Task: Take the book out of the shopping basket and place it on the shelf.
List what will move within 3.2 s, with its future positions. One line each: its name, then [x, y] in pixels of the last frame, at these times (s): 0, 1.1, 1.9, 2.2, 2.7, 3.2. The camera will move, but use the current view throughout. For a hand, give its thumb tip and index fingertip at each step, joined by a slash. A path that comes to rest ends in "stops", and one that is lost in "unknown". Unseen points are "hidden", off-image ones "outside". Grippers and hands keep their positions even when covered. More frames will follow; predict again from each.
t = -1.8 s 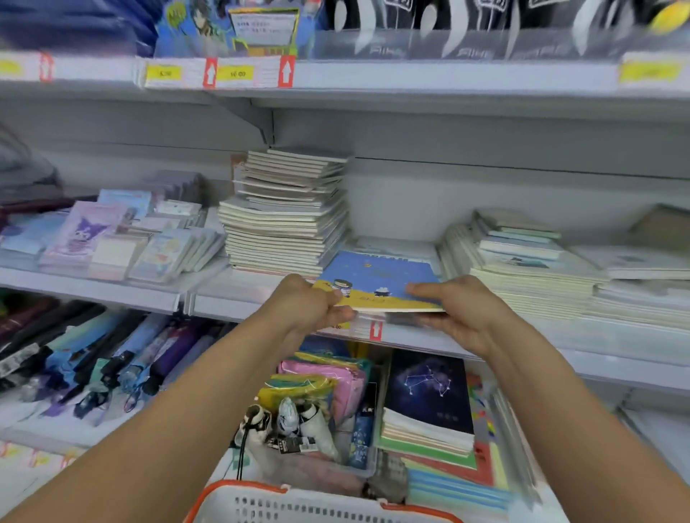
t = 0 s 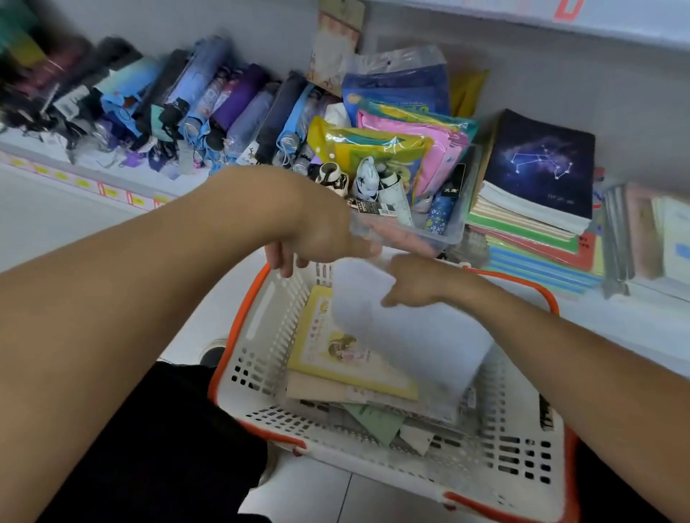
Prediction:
pale notebook with green landscape cover: [412, 329] [238, 219] [234, 232] outside hidden hidden
yellow notebook with cartoon girl: [340, 347] [347, 309] [310, 134] outside outside outside
left hand: [386, 247]/[324, 249] [245, 154]/[239, 152] [235, 37]/[250, 66] outside outside outside
right hand: [381, 302]/[393, 287] [377, 285]/[369, 282] [383, 198]/[378, 209] [434, 96]/[385, 115] outside outside

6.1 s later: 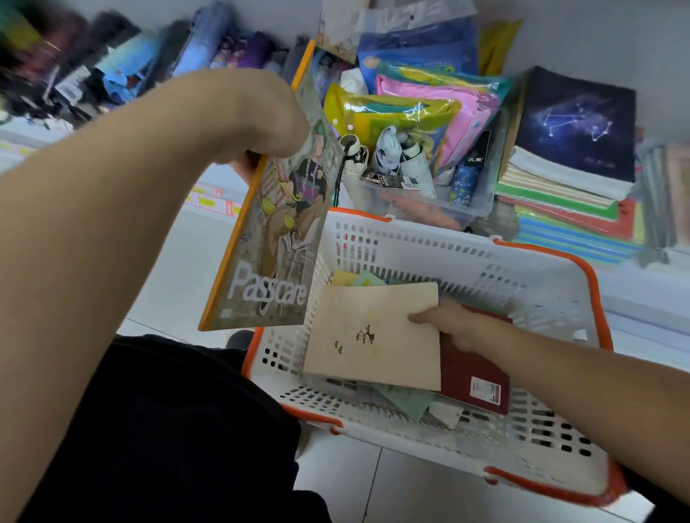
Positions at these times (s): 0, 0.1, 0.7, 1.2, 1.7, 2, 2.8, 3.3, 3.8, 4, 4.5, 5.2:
cream notebook with tree drawing: [372, 336] [378, 314] [402, 56] [402, 85] [433, 65] [433, 60] outside outside outside outside outside hidden
red and white DREAM notebook: [474, 372] [474, 372] [474, 372] [474, 372] [474, 372] [474, 372] [474, 372] hidden hidden hidden hidden [449, 350]
right hand: [406, 320]/[413, 314] [400, 287]/[395, 278] [470, 152]/[430, 175] [483, 31]/[497, 14] outside outside [452, 126]/outside outside outside outside outside [457, 340]/[443, 294]

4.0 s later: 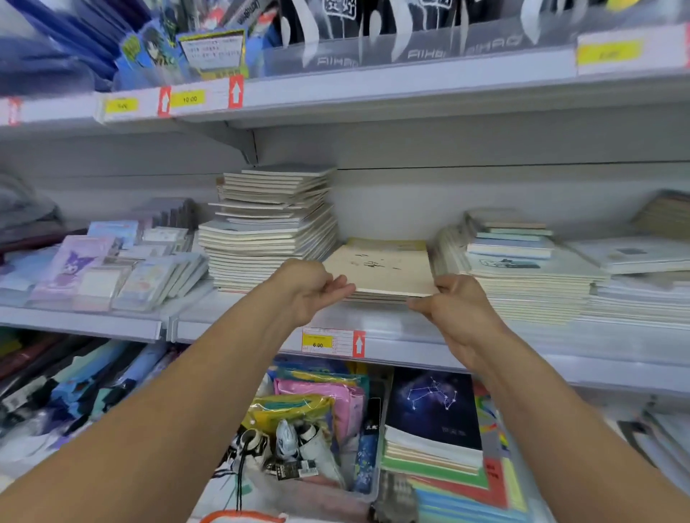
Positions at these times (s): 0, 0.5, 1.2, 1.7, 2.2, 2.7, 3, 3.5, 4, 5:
cream notebook with tree drawing: [383, 270] [394, 260] hidden hidden hidden hidden hidden [403, 251] stops
red and white DREAM notebook: hidden hidden outside outside outside outside outside outside [134, 374] [361, 259]
light green cartoon notebook: outside outside outside outside outside outside outside outside outside [301, 339]
left hand: [328, 284]/[326, 273] [382, 272]/[395, 270] outside outside [263, 496]/outside [162, 510]/[196, 483] [179, 514]/[214, 476] [120, 485]/[154, 441] [163, 415]/[139, 374] [270, 340]/[282, 335]
right hand: [402, 308]/[413, 288] [398, 289]/[416, 279] outside outside outside outside outside [314, 472]/[307, 469] [304, 455]/[295, 464] [387, 326]/[379, 318]

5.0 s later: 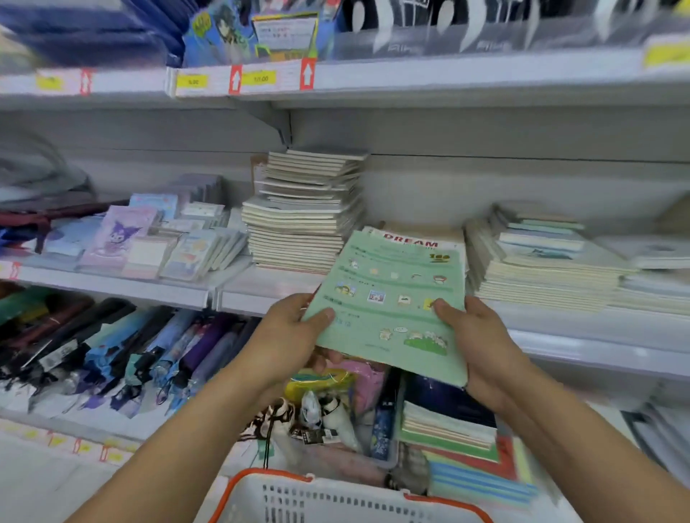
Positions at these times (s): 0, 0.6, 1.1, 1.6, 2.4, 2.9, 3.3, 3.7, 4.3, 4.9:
red and white DREAM notebook: [412, 240] [421, 273] [412, 262] hidden hidden hidden hidden hidden hidden hidden
light green cartoon notebook: [394, 302] [430, 245] [423, 243] hidden hidden hidden hidden hidden [402, 253] [402, 253]
dark green and white DREAM notebook: hidden hidden hidden outside outside outside [182, 519] [179, 510] [166, 436] [207, 303]
lavender watercolor house notebook: outside outside outside outside outside outside outside outside [290, 428] [247, 423]
left hand: [328, 310]/[336, 307] [394, 268]/[398, 256] [365, 295]/[374, 295] [256, 498]/[256, 473] [285, 497]/[271, 495] [199, 480]/[225, 474] [178, 465]/[196, 461] [181, 458]/[201, 451] [189, 341]/[205, 335] [206, 337]/[188, 294]
right hand: [433, 303]/[424, 296] [456, 278]/[463, 266] [459, 263]/[458, 256] outside [251, 522]/[236, 497] outside outside outside [315, 426]/[314, 414] [303, 427]/[285, 401]

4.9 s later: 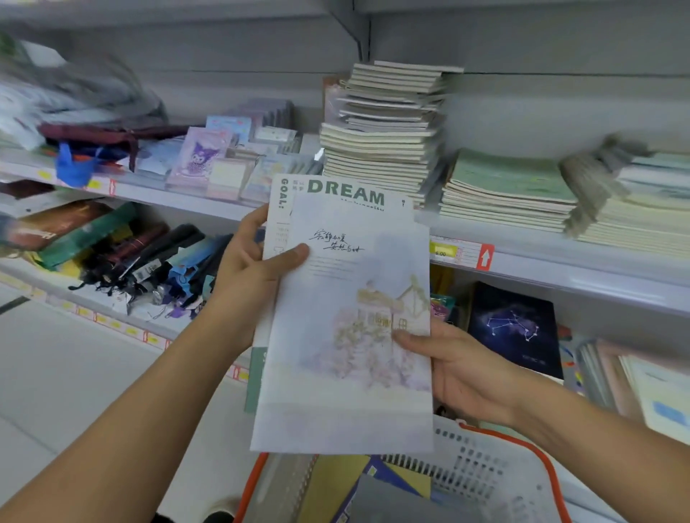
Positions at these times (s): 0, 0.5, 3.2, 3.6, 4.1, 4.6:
dark green and white DREAM notebook: [323, 205] [505, 97] hidden hidden hidden hidden
lavender watercolor house notebook: [350, 329] [517, 203] hidden hidden hidden hidden
grey notebook with mountain cover: [399, 505] hidden outside [307, 456] [287, 400] [257, 382]
blue astronaut notebook: [377, 474] [377, 474] [377, 474] [377, 474] outside [378, 470]
left hand: [306, 248]/[285, 207] [430, 199]/[436, 148] [341, 440]/[356, 390] [334, 372]/[311, 388] [301, 373]/[315, 366] [260, 347]/[278, 342]
right hand: [395, 342]/[373, 319] [527, 231]/[532, 205] [392, 508]/[386, 496] [304, 394]/[321, 414] outside/[436, 509] [391, 452]/[388, 447]

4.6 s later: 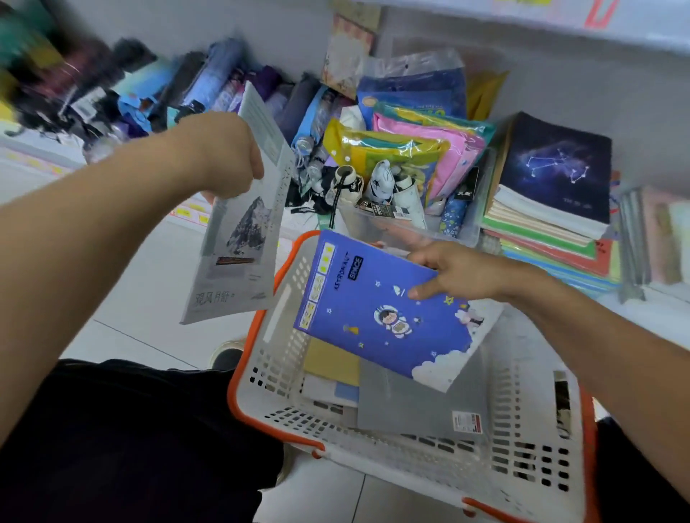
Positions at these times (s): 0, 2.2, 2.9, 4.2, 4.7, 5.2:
blue astronaut notebook: [394, 313] outside hidden hidden hidden hidden
grey notebook with mountain cover: [420, 401] hidden [425, 387] [358, 333] [335, 274] [267, 280]
plain yellow notebook: [332, 361] [332, 361] [332, 361] [332, 361] [385, 350] [371, 333]
left hand: [240, 173]/[265, 171] outside [376, 268]/[363, 250] [416, 235]/[364, 256] [323, 233]/[339, 226] [271, 218]/[278, 222]
right hand: [408, 296]/[404, 292] outside [401, 379]/[416, 336] [333, 267]/[319, 264] [402, 330]/[415, 332] [393, 307]/[389, 304]

